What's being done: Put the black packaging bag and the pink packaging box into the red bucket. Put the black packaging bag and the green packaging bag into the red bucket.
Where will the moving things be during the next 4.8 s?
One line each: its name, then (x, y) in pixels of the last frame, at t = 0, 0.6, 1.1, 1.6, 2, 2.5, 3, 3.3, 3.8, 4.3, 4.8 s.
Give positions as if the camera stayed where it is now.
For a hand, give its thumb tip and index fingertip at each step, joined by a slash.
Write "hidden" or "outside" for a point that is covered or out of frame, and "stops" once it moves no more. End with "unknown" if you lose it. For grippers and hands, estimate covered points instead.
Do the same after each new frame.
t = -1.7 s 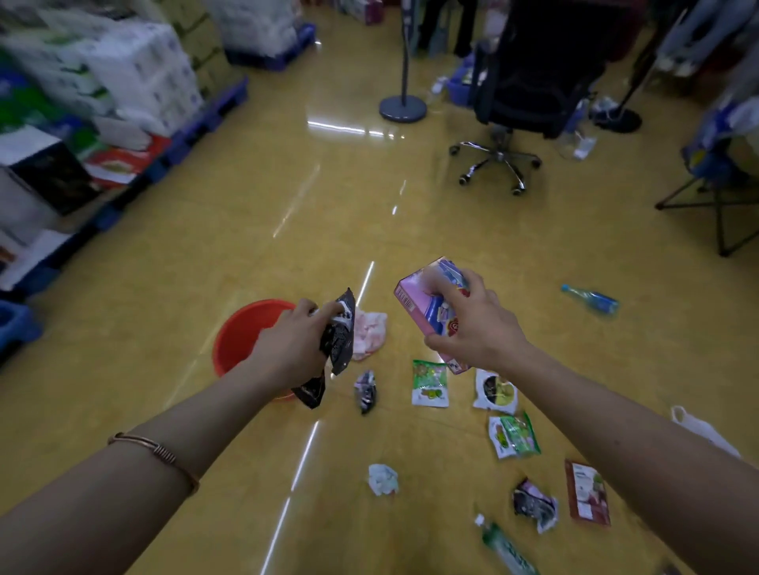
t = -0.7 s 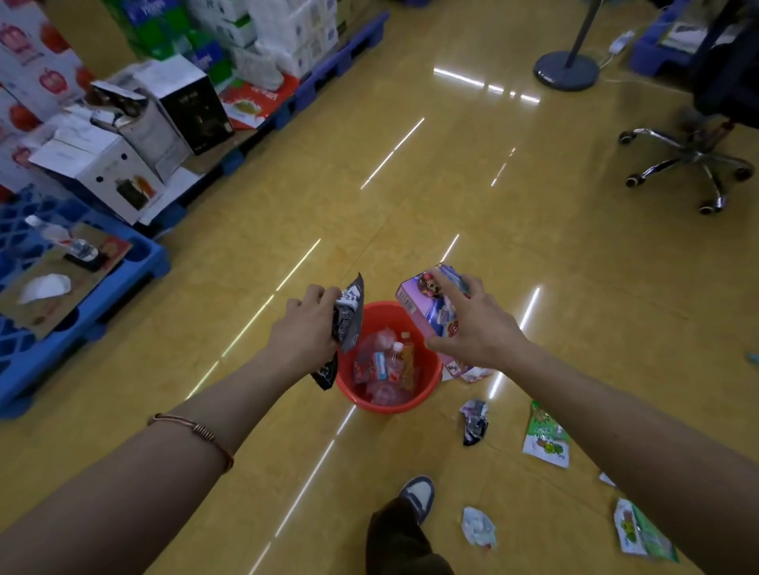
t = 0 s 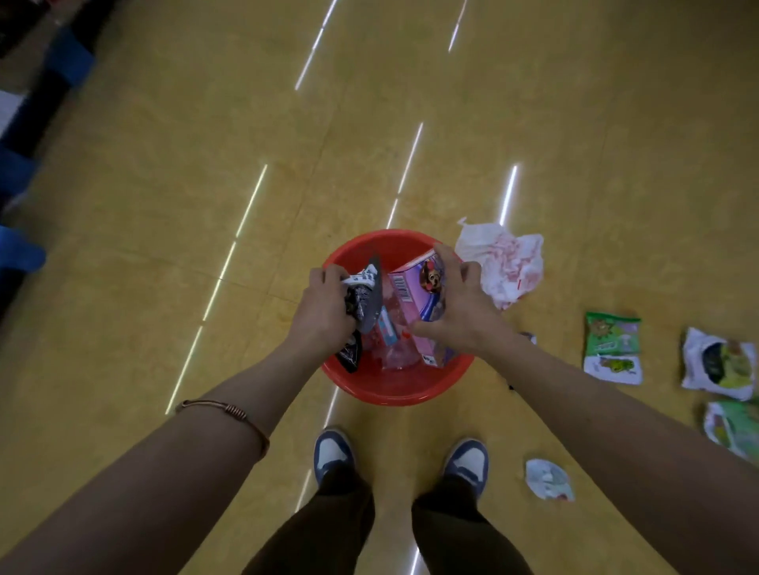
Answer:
black packaging bag: (359, 309) (371, 348) stops
pink packaging box: (422, 299) (416, 359) stops
left hand: (346, 319)/(344, 276) (393, 329)/(379, 273) (468, 289)/(457, 236) outside unknown
right hand: (411, 323)/(437, 240) (408, 336)/(436, 275) (488, 306)/(522, 244) outside unknown

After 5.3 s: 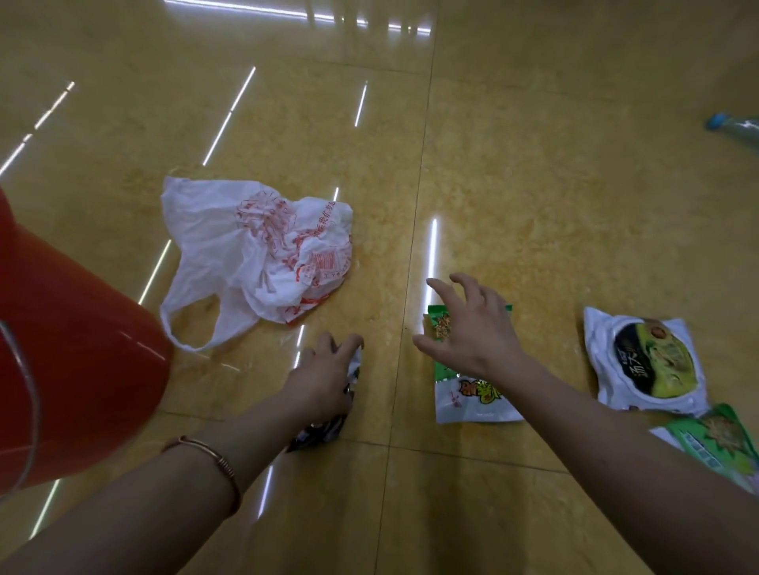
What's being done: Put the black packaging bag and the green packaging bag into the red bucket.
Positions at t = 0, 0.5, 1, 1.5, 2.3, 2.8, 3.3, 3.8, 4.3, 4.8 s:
crumpled black packaging bag: (332, 403) (366, 388) (361, 393) (323, 348) hidden hidden hidden hidden hidden hidden
green and white snack bag: (473, 364) (471, 362) (457, 365) (478, 322) hidden hidden hidden hidden hidden outside
left hand: (350, 399)/(360, 341) (375, 379)/(392, 335) (373, 386)/(388, 337) (346, 334)/(366, 259) unknown
right hand: (414, 332)/(431, 274) (433, 389)/(467, 315) (436, 395)/(439, 327) (473, 350)/(473, 264) unknown

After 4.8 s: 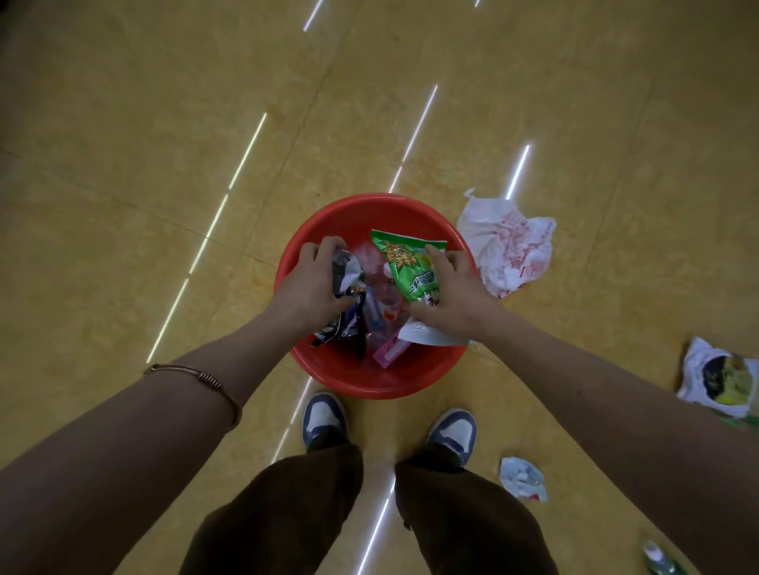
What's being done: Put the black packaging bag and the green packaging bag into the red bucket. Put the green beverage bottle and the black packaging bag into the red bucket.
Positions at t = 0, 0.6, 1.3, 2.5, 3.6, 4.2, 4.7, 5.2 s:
crumpled black packaging bag: (344, 296) (416, 349) hidden hidden hidden hidden hidden hidden
left hand: (358, 298)/(344, 242) (420, 273)/(404, 210) unknown
right hand: (405, 305)/(427, 242) (450, 281)/(481, 214) unknown

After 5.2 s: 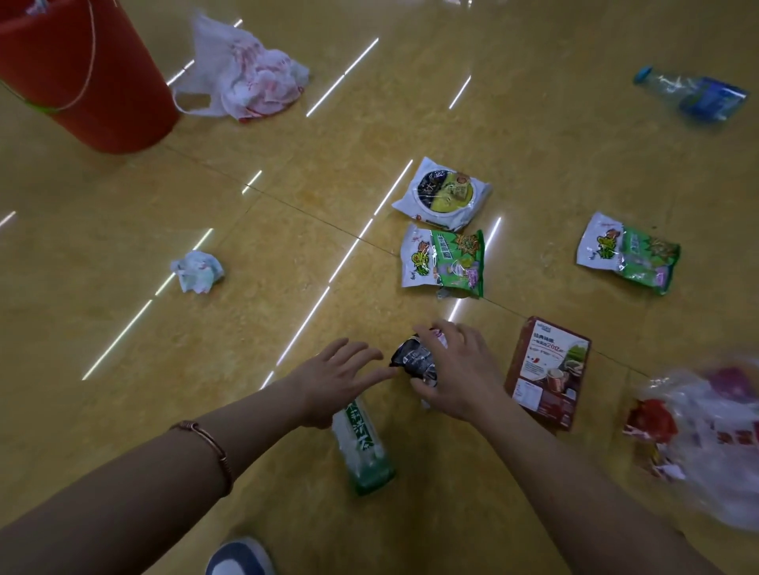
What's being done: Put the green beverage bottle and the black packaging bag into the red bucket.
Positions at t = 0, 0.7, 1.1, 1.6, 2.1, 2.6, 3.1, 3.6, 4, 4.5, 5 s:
green beverage bottle: (359, 439) (359, 439) (364, 425) (357, 423) (331, 392) hidden hidden hidden hidden hidden hidden
black and purple packaging bag: (420, 360) (420, 360) (420, 359) (430, 376) (484, 333) hidden hidden hidden hidden hidden hidden
left hand: (332, 415)/(398, 360) (342, 408)/(382, 383) (351, 417)/(393, 400) (344, 415)/(383, 394) (307, 419)/(365, 328) unknown
right hand: (410, 373)/(416, 318) (419, 379)/(426, 315) (404, 389)/(404, 319) (437, 388)/(422, 348) (497, 387)/(477, 289) unknown

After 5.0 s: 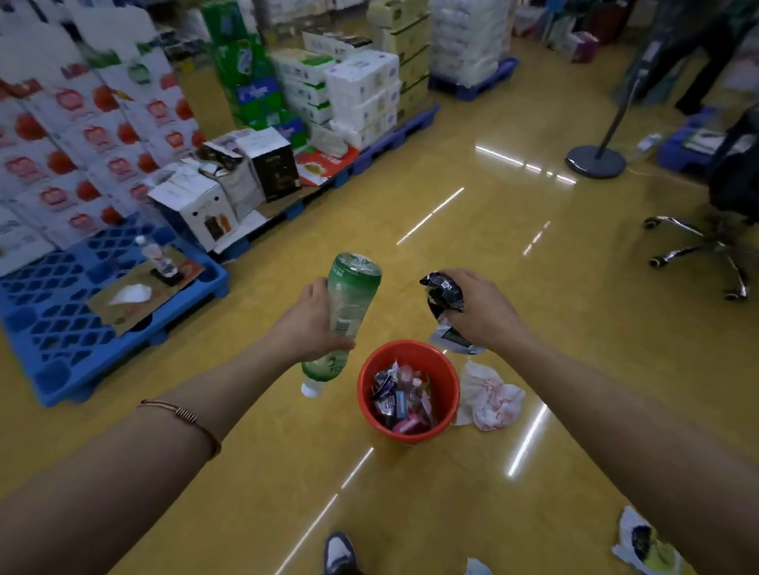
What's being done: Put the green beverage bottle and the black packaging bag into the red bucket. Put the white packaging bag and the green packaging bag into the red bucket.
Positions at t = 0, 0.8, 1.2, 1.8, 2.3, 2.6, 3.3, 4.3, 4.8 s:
green beverage bottle: (342, 318) (400, 241) (412, 279) (404, 363) (402, 373) (400, 379) (400, 379) hidden hidden
black and purple packaging bag: (446, 306) (471, 258) (464, 314) (421, 398) (430, 384) (431, 387) (431, 387) hidden hidden
left hand: (356, 343)/(332, 284) (400, 257)/(398, 222) (408, 291)/(413, 265) (401, 371)/(408, 351) (419, 370)/(413, 349) (436, 340)/(436, 330) (620, 333)/(655, 317) unknown
right hand: (447, 311)/(441, 269) (472, 251)/(471, 225) (462, 303)/(469, 282) (418, 387)/(431, 371) (421, 376)/(441, 372) (447, 354)/(462, 348) (685, 388)/outside unknown

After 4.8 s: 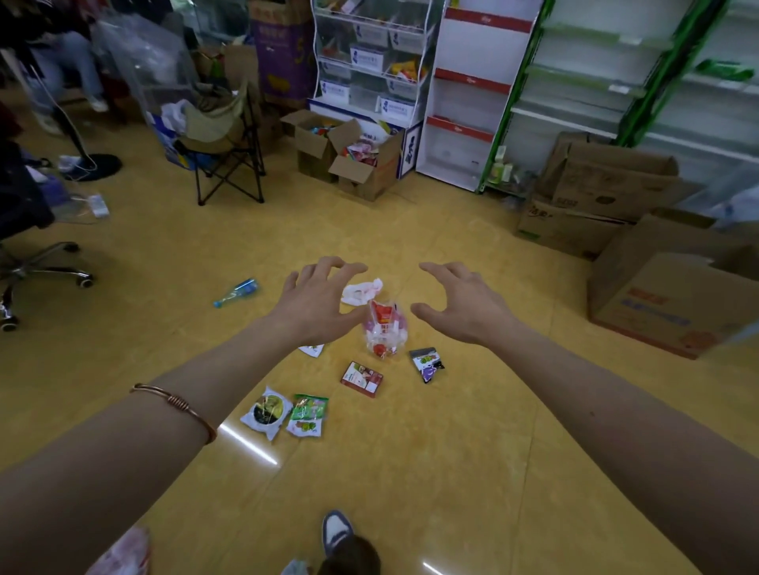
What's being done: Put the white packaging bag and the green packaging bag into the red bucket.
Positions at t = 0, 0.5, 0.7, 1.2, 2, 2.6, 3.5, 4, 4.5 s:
left hand: (370, 303)/(365, 261) (299, 215)/(291, 186) (275, 215)/(262, 190) (240, 247)/(212, 228) (264, 373)/(242, 356) (281, 407)/(262, 386) (285, 418)/(262, 396) (290, 419)/(266, 394) (292, 424)/(269, 399)
right hand: (411, 301)/(422, 256) (329, 207)/(330, 175) (302, 203)/(297, 176) (267, 222)/(248, 201) (289, 366)/(272, 355) (301, 402)/(282, 398) (313, 416)/(290, 416) (310, 416)/(291, 418) (318, 413)/(292, 410)

